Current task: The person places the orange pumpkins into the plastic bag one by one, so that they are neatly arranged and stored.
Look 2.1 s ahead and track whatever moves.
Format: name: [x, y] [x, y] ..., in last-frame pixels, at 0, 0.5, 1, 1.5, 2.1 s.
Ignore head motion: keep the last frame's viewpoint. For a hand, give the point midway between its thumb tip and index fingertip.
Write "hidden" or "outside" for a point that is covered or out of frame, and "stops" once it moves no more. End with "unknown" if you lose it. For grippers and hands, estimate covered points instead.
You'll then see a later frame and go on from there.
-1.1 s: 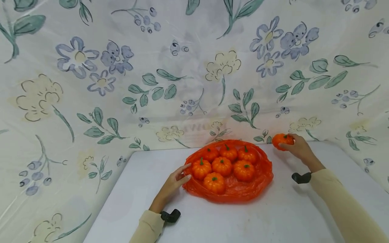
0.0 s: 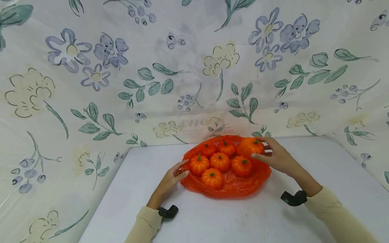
small orange pumpkin: [251, 148] [235, 165] [231, 170] [231, 175] [232, 177]
right hand: [242, 146] [224, 164] [220, 169] [221, 174] [221, 176]

